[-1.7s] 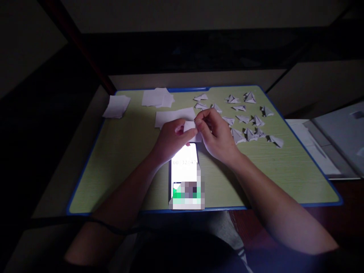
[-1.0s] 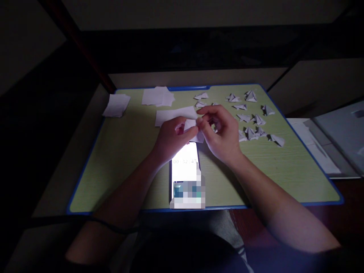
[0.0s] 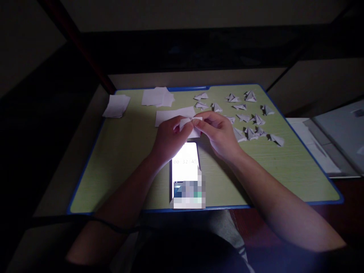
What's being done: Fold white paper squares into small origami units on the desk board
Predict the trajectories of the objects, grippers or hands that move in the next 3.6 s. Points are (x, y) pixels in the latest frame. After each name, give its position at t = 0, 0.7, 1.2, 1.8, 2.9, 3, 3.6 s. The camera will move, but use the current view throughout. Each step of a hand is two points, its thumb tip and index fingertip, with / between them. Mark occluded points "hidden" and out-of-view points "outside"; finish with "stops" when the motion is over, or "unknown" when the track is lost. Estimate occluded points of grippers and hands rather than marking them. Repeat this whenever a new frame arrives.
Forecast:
partly folded white paper square: (191, 127) (197, 130) (199, 132) (198, 133) (198, 132) (198, 132) (202, 132)
right hand: (191, 122)/(193, 123) (191, 123)/(197, 126) (192, 124)/(199, 127) (190, 126)/(199, 131) (190, 127)/(197, 130) (190, 126)/(198, 130) (193, 124)/(201, 131)

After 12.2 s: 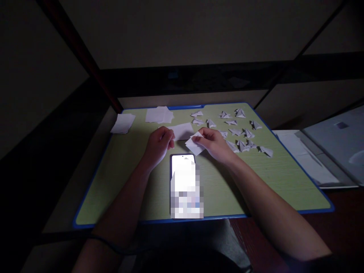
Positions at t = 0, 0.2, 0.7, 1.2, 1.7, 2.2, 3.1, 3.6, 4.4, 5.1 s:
left hand: (175, 132)/(173, 140) (175, 131)/(172, 140) (178, 134)/(174, 141) (179, 142)/(178, 144) (182, 140)/(183, 146) (189, 144)/(187, 149) (187, 144)/(185, 147) (186, 144)/(184, 148) (186, 144)/(185, 145) (186, 145)/(186, 145)
right hand: (191, 138)/(197, 141) (191, 138)/(198, 141) (192, 138)/(198, 141) (193, 137)/(198, 140) (193, 138)/(198, 140) (193, 139)/(199, 142) (188, 143)/(195, 145) (187, 146)/(192, 145) (190, 145)/(195, 147) (186, 146)/(193, 148)

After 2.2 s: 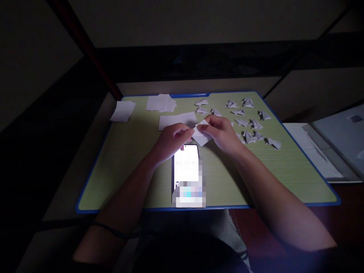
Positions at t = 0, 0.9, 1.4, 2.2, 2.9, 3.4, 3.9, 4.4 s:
partly folded white paper square: (201, 133) (199, 135) (197, 135) (198, 136) (196, 137) (193, 137) stops
right hand: (198, 127)/(204, 131) (192, 132)/(199, 134) (191, 134)/(196, 134) (194, 134)/(198, 137) (189, 135)/(197, 138) (193, 131)/(198, 136) (194, 131)/(196, 132) (193, 131)/(194, 126)

